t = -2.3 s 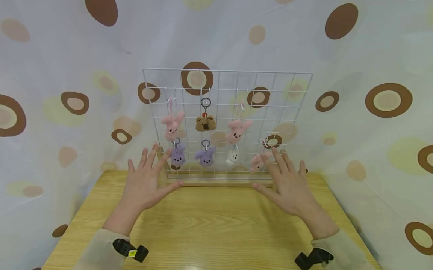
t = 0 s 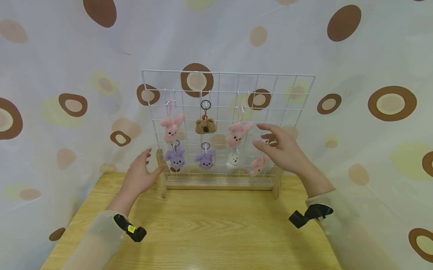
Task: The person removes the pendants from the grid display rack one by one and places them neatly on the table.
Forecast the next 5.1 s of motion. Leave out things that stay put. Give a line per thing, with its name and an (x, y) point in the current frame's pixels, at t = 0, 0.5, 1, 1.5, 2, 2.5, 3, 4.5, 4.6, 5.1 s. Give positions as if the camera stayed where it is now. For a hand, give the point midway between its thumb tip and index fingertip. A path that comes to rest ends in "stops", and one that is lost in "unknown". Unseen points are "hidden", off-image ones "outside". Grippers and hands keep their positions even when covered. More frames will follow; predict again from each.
pink plush bunny pendant: (236, 135) (236, 135) (236, 135) (236, 135) (236, 134) (236, 135) (238, 136) (242, 145) (243, 146) (245, 158)
right hand: (259, 134) (253, 126) (250, 123) (249, 119) (244, 119) (245, 114) (247, 113) (249, 122) (249, 123) (251, 135)

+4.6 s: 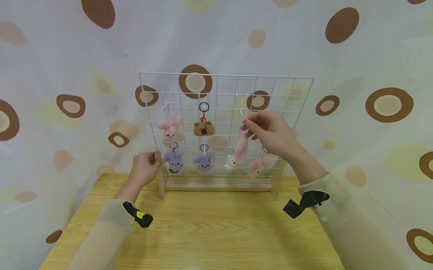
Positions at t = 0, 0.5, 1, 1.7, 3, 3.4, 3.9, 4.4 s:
pink plush bunny pendant: (242, 149) (243, 161) (246, 173) (259, 192) (274, 215) (277, 222) (272, 217) (272, 218)
right hand: (248, 126) (250, 137) (254, 151) (265, 171) (281, 196) (283, 201) (276, 195) (276, 191)

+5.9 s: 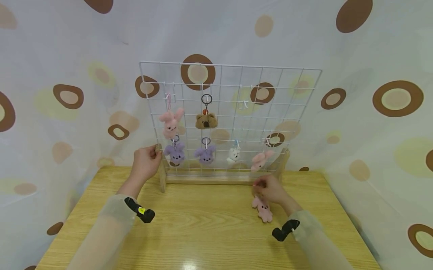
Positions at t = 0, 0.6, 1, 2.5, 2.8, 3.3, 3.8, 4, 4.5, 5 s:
brown plush capybara keychain: (206, 121) (206, 121) (206, 121) (206, 121) (206, 121) (206, 121) (207, 121) (207, 123) (209, 128) (222, 138)
right hand: (257, 184) (258, 183) (257, 181) (235, 141) (229, 133) (216, 119) (215, 108) (213, 105) (215, 108) (227, 116)

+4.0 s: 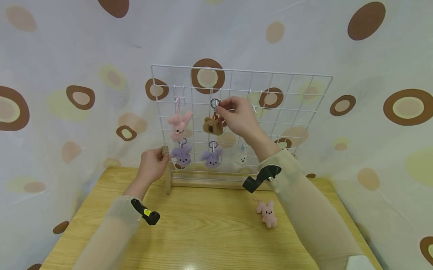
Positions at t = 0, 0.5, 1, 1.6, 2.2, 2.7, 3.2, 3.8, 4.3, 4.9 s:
brown plush capybara keychain: (214, 126) (216, 132) (230, 142) (242, 174) (244, 204) (244, 215) (243, 216) (240, 212) stops
right hand: (222, 109) (224, 112) (235, 120) (248, 157) (255, 187) (255, 198) (251, 197) (250, 193) (252, 191) (242, 190)

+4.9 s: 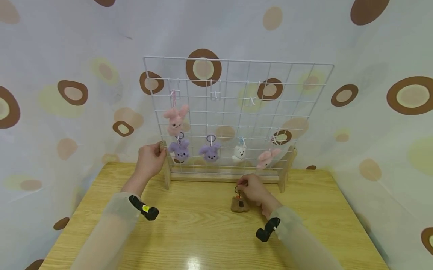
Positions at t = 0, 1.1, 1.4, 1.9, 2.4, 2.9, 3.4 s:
right hand: (242, 184) (233, 176) (221, 165) (202, 135) (195, 121) (180, 103) (175, 101)

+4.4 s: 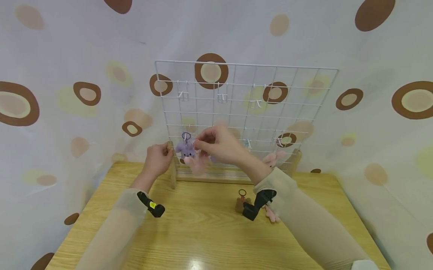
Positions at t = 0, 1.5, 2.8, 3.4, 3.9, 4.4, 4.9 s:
pink plush bunny pendant: (198, 163) (220, 207) (223, 206) stops
pink plush bunny pendant: (272, 159) (272, 159) (272, 159) (272, 159) (270, 160) (274, 161) (278, 170)
right hand: (201, 145) (228, 186) (237, 174) (262, 165) (280, 148) (280, 144) (283, 148)

